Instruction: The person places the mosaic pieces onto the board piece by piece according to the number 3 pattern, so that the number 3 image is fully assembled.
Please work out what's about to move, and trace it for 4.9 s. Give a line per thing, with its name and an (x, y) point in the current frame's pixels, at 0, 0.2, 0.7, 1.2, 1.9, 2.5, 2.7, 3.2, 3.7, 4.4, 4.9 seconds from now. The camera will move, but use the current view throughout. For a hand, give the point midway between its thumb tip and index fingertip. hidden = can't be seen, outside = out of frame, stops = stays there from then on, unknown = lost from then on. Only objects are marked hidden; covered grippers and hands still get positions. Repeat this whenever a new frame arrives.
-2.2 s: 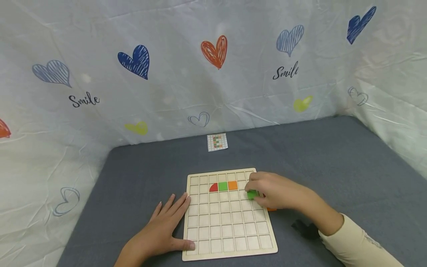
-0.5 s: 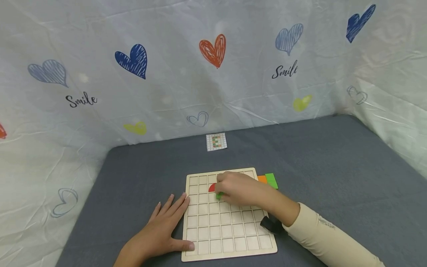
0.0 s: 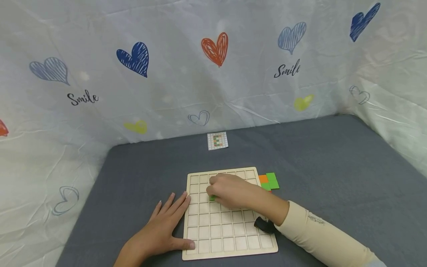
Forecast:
orange square tile: (272, 206) (272, 206) (272, 206) (272, 206) (272, 206) (274, 209) (274, 210) (275, 208) (268, 206) (260, 204) (251, 204)
right hand: (214, 200) (213, 200) (220, 211) (249, 184) (267, 197) (274, 213) (275, 211) (276, 211) (268, 209) (259, 207) (253, 205)

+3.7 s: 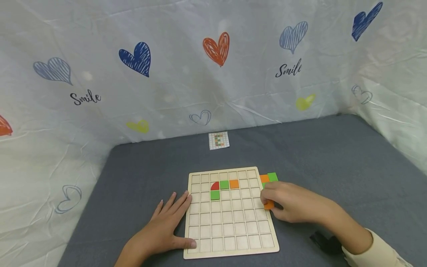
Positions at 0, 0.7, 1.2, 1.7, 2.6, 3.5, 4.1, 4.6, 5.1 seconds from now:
orange square tile: (269, 205) (261, 204) (252, 204) (242, 204) (223, 206) (214, 209) (215, 207) stops
right hand: (269, 208) (260, 206) (255, 204) (244, 204) (226, 207) (215, 209) (218, 216) (246, 205) (275, 186)

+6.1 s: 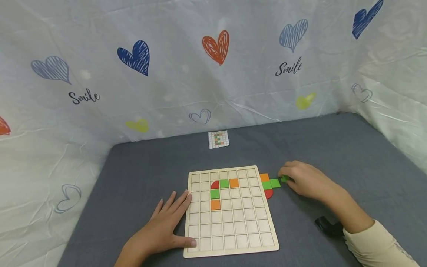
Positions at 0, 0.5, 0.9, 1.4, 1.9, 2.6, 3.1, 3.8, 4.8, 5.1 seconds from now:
green square tile: (284, 179) (281, 181) (279, 182) (274, 184) (264, 190) (243, 199) (232, 204) (225, 206) stops
right hand: (282, 181) (279, 183) (276, 185) (270, 189) (262, 192) (243, 201) (233, 206) (225, 207) (233, 209) (242, 211)

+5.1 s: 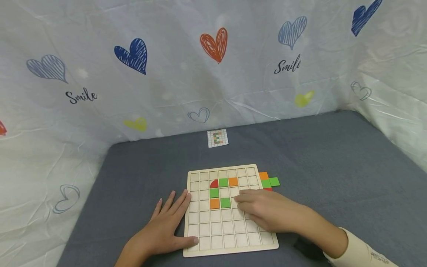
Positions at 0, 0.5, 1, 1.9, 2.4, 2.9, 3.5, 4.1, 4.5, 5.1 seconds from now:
green square tile: (274, 182) (274, 182) (274, 182) (274, 182) (274, 182) (275, 183) (276, 183) (275, 185) (272, 187) (260, 199)
right hand: (242, 210) (261, 196) (272, 188) (264, 183) (268, 181) (269, 183) (273, 185) (272, 187) (269, 190) (258, 200)

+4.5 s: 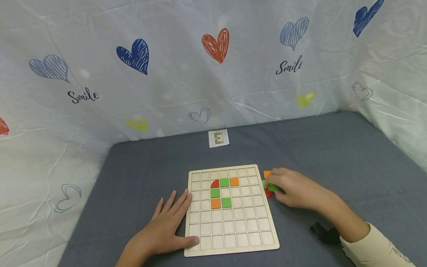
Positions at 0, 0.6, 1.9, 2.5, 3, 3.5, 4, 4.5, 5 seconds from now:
green square tile: (273, 188) (261, 199) (225, 218) (215, 220) (214, 218) (215, 217) stops
right hand: (270, 190) (259, 201) (227, 218) (216, 220) (214, 220) (218, 223) (230, 229) (257, 203) (268, 200)

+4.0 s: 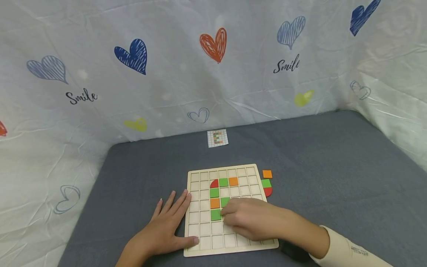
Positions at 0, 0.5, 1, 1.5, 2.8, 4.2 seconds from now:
red quarter-circle tile: (268, 191) (267, 193) (267, 194) (268, 195) (274, 208) (274, 210)
right hand: (229, 228) (256, 202) (268, 199) (268, 200) (276, 213) (269, 216)

